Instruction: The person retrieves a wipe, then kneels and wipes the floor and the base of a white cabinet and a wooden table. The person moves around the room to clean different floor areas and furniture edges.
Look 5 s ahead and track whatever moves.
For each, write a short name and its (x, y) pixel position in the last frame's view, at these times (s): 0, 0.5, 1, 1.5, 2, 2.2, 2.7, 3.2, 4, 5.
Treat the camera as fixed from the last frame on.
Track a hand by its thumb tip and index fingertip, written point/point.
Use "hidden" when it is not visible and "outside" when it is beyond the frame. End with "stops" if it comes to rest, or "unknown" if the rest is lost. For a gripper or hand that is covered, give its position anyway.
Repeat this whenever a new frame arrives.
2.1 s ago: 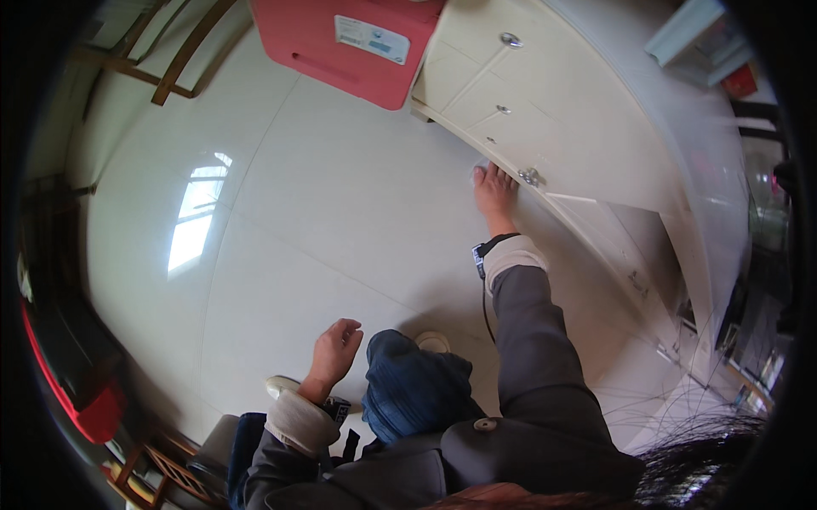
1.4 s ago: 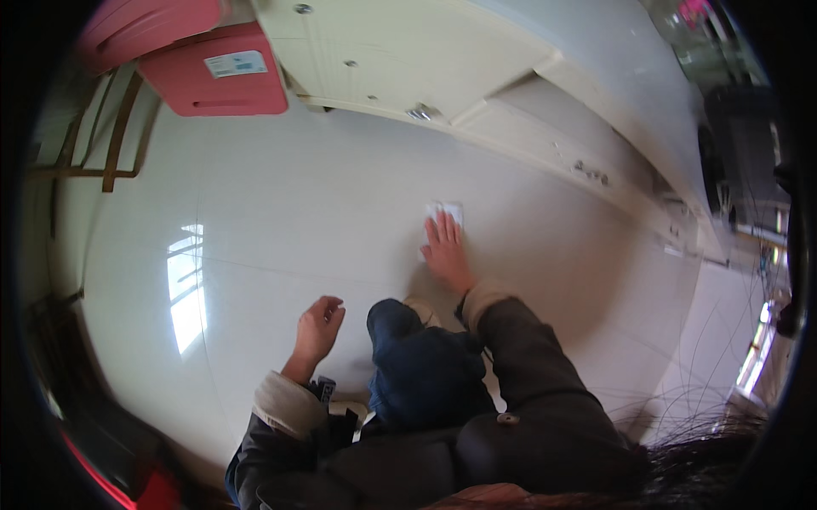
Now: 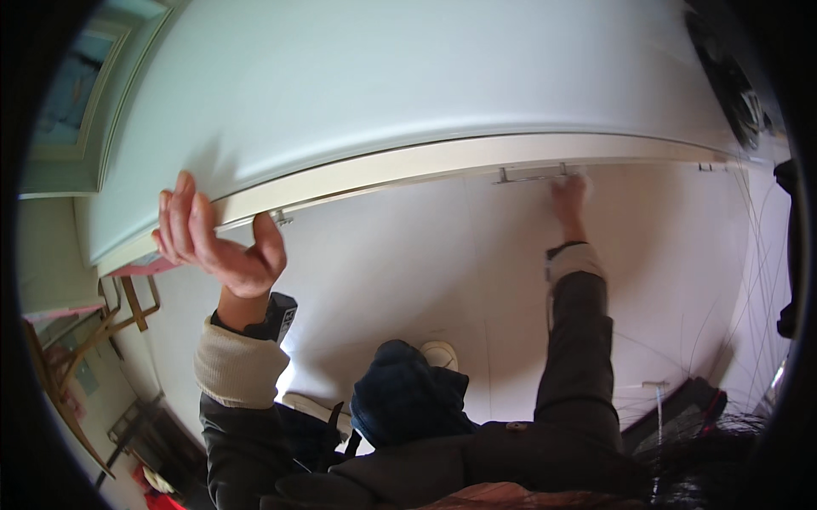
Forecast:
white cleaning wipe: (576, 180) (339, 240) (532, 195) (477, 185) (402, 210) (380, 212) (344, 255) (362, 270) (537, 185) hidden
left hand: (261, 206)/(197, 186) (262, 203)/(198, 180) (271, 196)/(213, 175) (274, 193)/(221, 166) (283, 189)/(236, 162) (285, 188)/(240, 160) (276, 185)/(233, 159) (246, 190)/(197, 173) (241, 199)/(198, 186) (216, 209)/(177, 193)
right hand: (545, 182)/(562, 172) (337, 268)/(327, 245) (526, 200)/(528, 193) (489, 170)/(494, 163) (409, 189)/(407, 181) (382, 193)/(380, 183) (340, 233)/(336, 230) (352, 308)/(346, 280) (496, 198)/(520, 181) (544, 177)/(551, 160)

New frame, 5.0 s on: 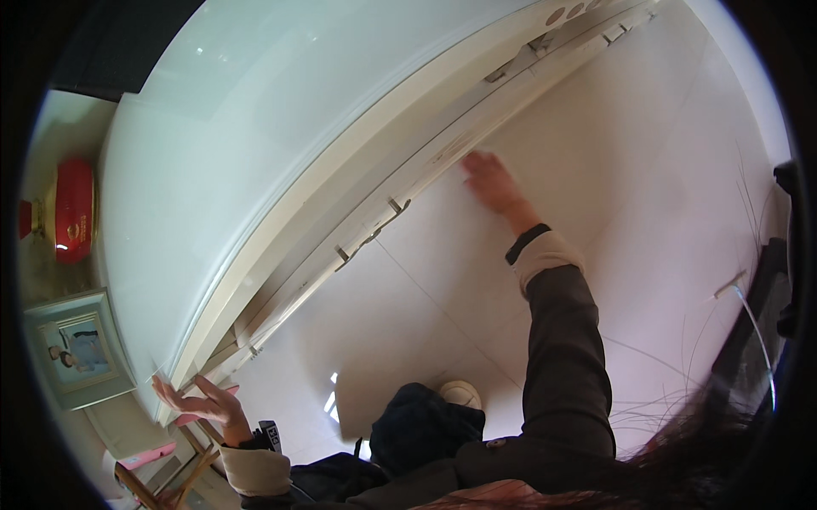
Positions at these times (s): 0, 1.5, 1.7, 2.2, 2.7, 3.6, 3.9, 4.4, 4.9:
white cleaning wipe: hidden (625, 222) (605, 214) (368, 318) (505, 262) (349, 324) (337, 280) (498, 164) (332, 299)
left hand: (192, 376)/(163, 380) (193, 372)/(162, 378) (194, 369)/(161, 380) (196, 362)/(163, 372) (197, 364)/(163, 375) (199, 363)/(164, 372) (201, 368)/(165, 378) (212, 376)/(165, 373) (248, 455)/(215, 440)
right hand: (472, 179)/(469, 157) (591, 212)/(612, 204) (567, 209)/(589, 197) (373, 365)/(355, 342) (483, 293)/(486, 265) (367, 358)/(346, 346) (356, 297)/(339, 282) (466, 188)/(479, 162) (332, 336)/(322, 304)

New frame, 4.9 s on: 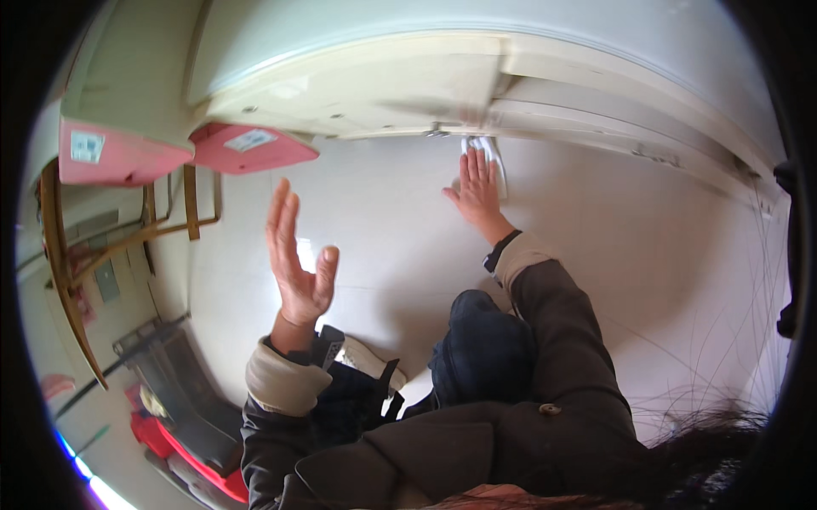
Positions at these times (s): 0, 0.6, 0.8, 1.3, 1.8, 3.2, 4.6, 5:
white cleaning wipe: (483, 158) (425, 148) (400, 216) (462, 184) (331, 155) (454, 278) (315, 261) (172, 250)
left hand: (339, 247)/(293, 190) (366, 306)/(334, 276) (367, 298)/(334, 268) (384, 283)/(358, 259) (374, 314)/(352, 300) (359, 312)/(333, 299) (111, 356)/(100, 362) (108, 354)/(100, 361)
right hand: (447, 189)/(468, 155) (384, 183)/(391, 144) (398, 263)/(383, 226) (456, 231)/(445, 196) (329, 199)/(318, 167) (479, 311)/(453, 289) (299, 241)/(298, 240) (158, 238)/(167, 233)

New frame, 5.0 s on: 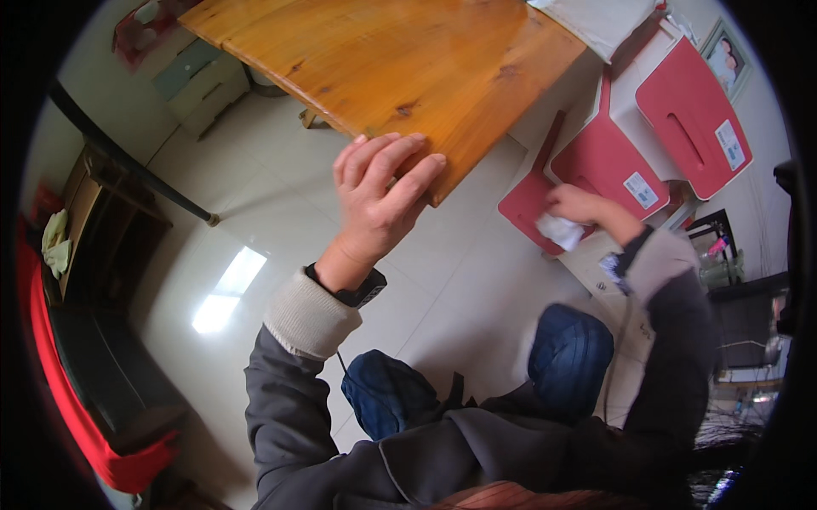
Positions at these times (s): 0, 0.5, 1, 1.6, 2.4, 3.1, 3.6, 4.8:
white cleaning wipe: (559, 231) (458, 201) (483, 196) (478, 190) (471, 183) (473, 191) hidden hidden
left hand: (428, 172)/(437, 157) (368, 195)/(360, 169) (367, 239)/(309, 227) (408, 217)/(371, 209) (374, 222)/(332, 226) (379, 225)/(329, 229) (362, 228)/(327, 233) (432, 201)/(373, 187)
right hand: (550, 211)/(545, 213) (454, 205)/(451, 200) (455, 204)/(472, 194) (413, 184)/(419, 171) (438, 196)/(454, 184) (439, 188)/(452, 178) (425, 255)/(419, 242) (359, 275)/(346, 257)

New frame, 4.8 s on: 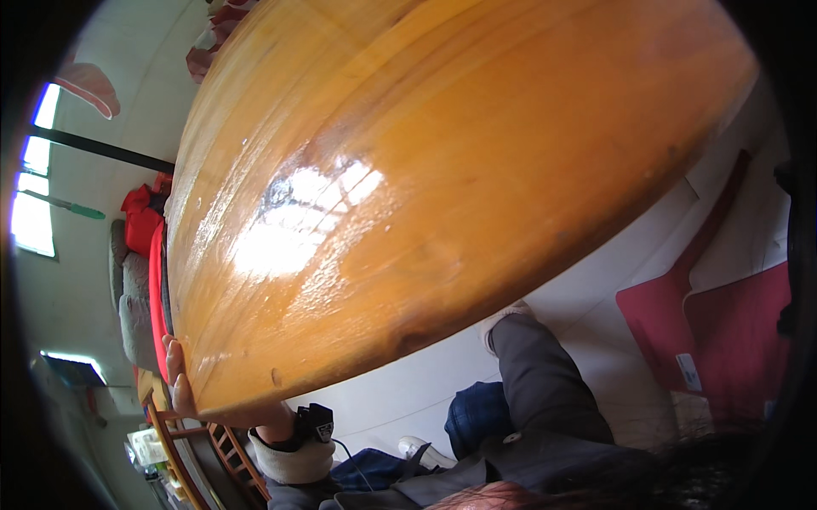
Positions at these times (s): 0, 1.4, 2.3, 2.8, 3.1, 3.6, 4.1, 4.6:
white cleaning wipe: hidden (530, 316) (563, 299) (592, 261) (556, 344) (532, 314) (505, 323) (519, 315)
left hand: (217, 400)/(177, 363) (212, 346)/(177, 366) (210, 366)/(174, 367) (186, 376)/(175, 366) (199, 374)/(162, 363) (299, 357)/(252, 345) (507, 355)/(498, 326) (525, 369)/(517, 326)
right hand: (441, 305)/(436, 281) (522, 350)/(525, 326) (551, 318)/(558, 294) (557, 275)/(569, 251) (529, 357)/(537, 333) (508, 340)/(508, 313) (525, 325)/(513, 306) (526, 348)/(525, 319)

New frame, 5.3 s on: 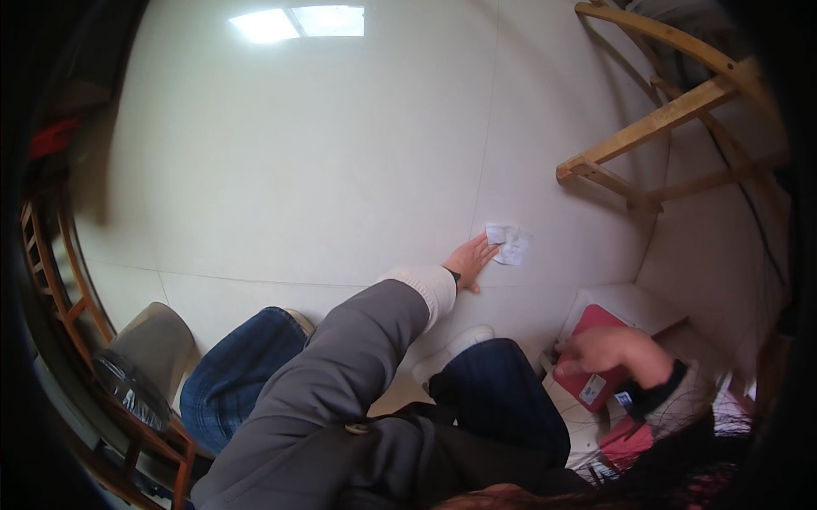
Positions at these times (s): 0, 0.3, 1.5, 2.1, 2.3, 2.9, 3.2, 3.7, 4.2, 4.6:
white cleaning wipe: (505, 239) (510, 240) (402, 170) (502, 236) (517, 238) (390, 289) (389, 281) (468, 378) (455, 394) (403, 317)
right hand: (556, 371)/(560, 349) (515, 274)/(519, 258) (408, 217)/(401, 179) (476, 271)/(494, 242) (482, 261)/(507, 242) (343, 311)/(378, 295) (346, 306)/(384, 294) (441, 375)/(461, 374) (434, 389)/(451, 389) (380, 339)/(400, 323)

